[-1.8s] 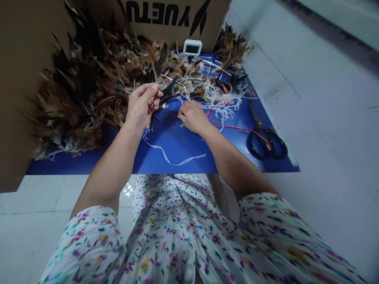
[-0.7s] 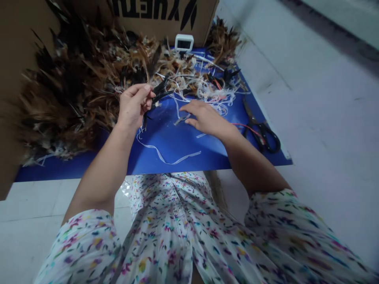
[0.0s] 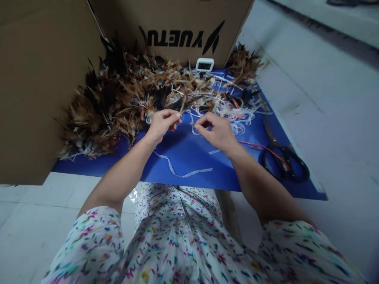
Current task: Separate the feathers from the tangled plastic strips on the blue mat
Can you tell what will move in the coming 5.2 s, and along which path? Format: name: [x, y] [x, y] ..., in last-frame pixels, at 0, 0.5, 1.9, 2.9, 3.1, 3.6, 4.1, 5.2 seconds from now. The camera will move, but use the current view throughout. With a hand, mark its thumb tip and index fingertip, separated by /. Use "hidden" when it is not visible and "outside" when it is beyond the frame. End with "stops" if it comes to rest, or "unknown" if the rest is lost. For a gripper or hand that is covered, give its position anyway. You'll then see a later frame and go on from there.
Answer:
small bunch of brown and dark feathers: [183, 104] [194, 115] [195, 117] [196, 117] [196, 117] [195, 119] [192, 108] [139, 80]
black feather clump: [172, 106] [172, 106] [172, 106] [172, 106] [172, 106] [172, 106] [172, 106] [155, 123]
left hand: [184, 113]/[180, 118] [191, 122]/[186, 125] [189, 124]/[189, 130] [187, 125]/[187, 130] [187, 125]/[187, 130] [186, 126]/[188, 130] [184, 116]/[183, 121] [143, 84]/[147, 92]
right hand: [197, 126]/[196, 127] [196, 123]/[192, 124] [193, 126]/[190, 128] [190, 127]/[188, 128] [190, 127]/[188, 128] [190, 127]/[187, 127] [209, 109]/[208, 109] [169, 118]/[160, 114]

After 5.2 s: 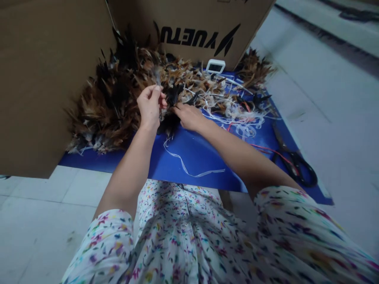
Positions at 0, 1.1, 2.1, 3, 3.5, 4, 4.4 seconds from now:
small bunch of brown and dark feathers: [158, 74] [159, 76] [160, 79] [166, 81] [172, 85] [165, 82] [165, 84]
black feather clump: [171, 120] [189, 111] [200, 129] stops
slender brown feather: hidden hidden hidden [191, 90] [186, 95] [188, 105] [190, 112]
left hand: [161, 79]/[164, 87] [163, 83]/[163, 91] [163, 86]/[163, 93] [166, 91]/[166, 95] [172, 94]/[170, 98] [167, 92]/[165, 97] [167, 89]/[164, 97]
right hand: [181, 117]/[171, 111] [195, 104]/[188, 103] unknown

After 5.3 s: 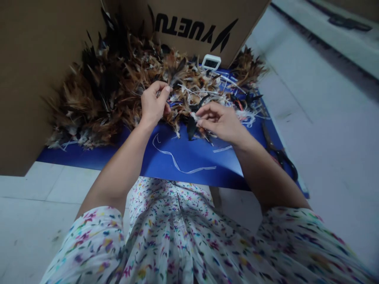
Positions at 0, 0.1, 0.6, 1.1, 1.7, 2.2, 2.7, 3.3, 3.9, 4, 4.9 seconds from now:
small bunch of brown and dark feathers: [174, 77] [179, 77] [202, 102] [205, 106] [202, 107] [203, 108] [205, 109] [205, 110] [188, 85] [177, 75] [170, 72]
slender brown feather: [198, 122] [201, 123] [206, 128] [206, 131] [207, 128] [208, 118] [207, 118] [206, 117] hidden hidden hidden
left hand: [173, 82]/[170, 90] [177, 85]/[174, 92] [202, 112]/[194, 114] [206, 117]/[196, 119] [202, 117]/[196, 119] [204, 117]/[197, 121] [208, 121]/[198, 125] [207, 122]/[199, 126] [191, 96]/[184, 103] [179, 85]/[176, 93] [173, 79]/[170, 88]
right hand: [194, 124]/[196, 119] [197, 124]/[197, 119] [203, 125]/[206, 120] [202, 125]/[204, 122] [200, 123]/[197, 122] [209, 115]/[206, 117] [208, 116]/[205, 117] [205, 118]/[204, 119] [207, 115]/[207, 114] [199, 122]/[198, 122] [181, 127]/[183, 126]

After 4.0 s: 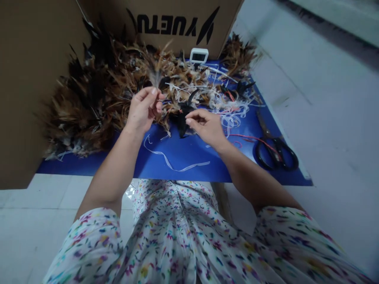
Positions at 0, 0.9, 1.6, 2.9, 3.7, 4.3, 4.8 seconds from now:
small bunch of brown and dark feathers: [156, 76] [149, 74] [173, 94] [162, 86] [177, 96] [162, 86] [168, 90]
tan feather with white fluffy base: hidden [168, 118] [175, 109] [164, 102] [176, 110] [174, 118] [176, 109]
left hand: [160, 86]/[159, 94] [153, 80]/[153, 90] [177, 105]/[171, 109] [168, 97]/[164, 103] [178, 105]/[173, 110] [164, 94]/[163, 100] [171, 99]/[166, 105]
right hand: [186, 120]/[186, 119] [170, 126]/[172, 125] [171, 114]/[177, 115] [200, 108]/[202, 107] [177, 116]/[178, 119] [181, 127]/[180, 122] [185, 115]/[185, 116]

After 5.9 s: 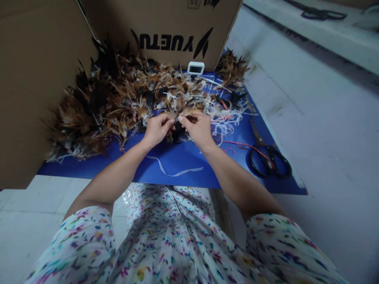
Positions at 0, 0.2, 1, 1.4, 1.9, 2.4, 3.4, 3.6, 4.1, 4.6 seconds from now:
small bunch of brown and dark feathers: [176, 110] [176, 110] [177, 110] [177, 110] [177, 110] [177, 109] [148, 88] [150, 89] [154, 92] [165, 102]
reddish-brown feather: hidden hidden hidden hidden hidden hidden [166, 133] [167, 130] [171, 121] [179, 123]
left hand: [178, 118]/[173, 125] [178, 118]/[174, 125] [176, 119]/[174, 125] [177, 120]/[174, 125] [177, 120]/[174, 125] [177, 119]/[173, 123] [155, 97]/[154, 104] [159, 100]/[156, 107] [161, 102]/[158, 109] [171, 114]/[164, 116]
right hand: [178, 117]/[179, 117] [178, 118]/[179, 118] [177, 115]/[181, 118] [178, 117]/[180, 119] [175, 118]/[179, 121] [177, 119]/[180, 121] [174, 139]/[173, 141] [173, 133]/[175, 135] [175, 127]/[176, 122] [176, 122]/[180, 119]

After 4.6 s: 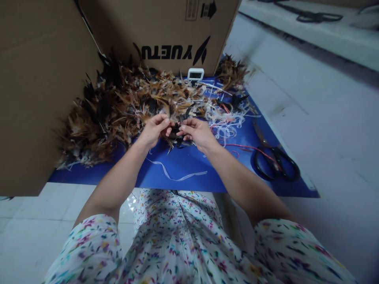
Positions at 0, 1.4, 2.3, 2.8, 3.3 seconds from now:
small bunch of brown and dark feathers: [168, 109] [181, 116] stops
reddish-brown feather: [181, 128] [189, 126] [188, 128] [188, 125] [191, 123]
left hand: [173, 120]/[167, 122] [180, 127]/[174, 131] [180, 126]/[175, 130] stops

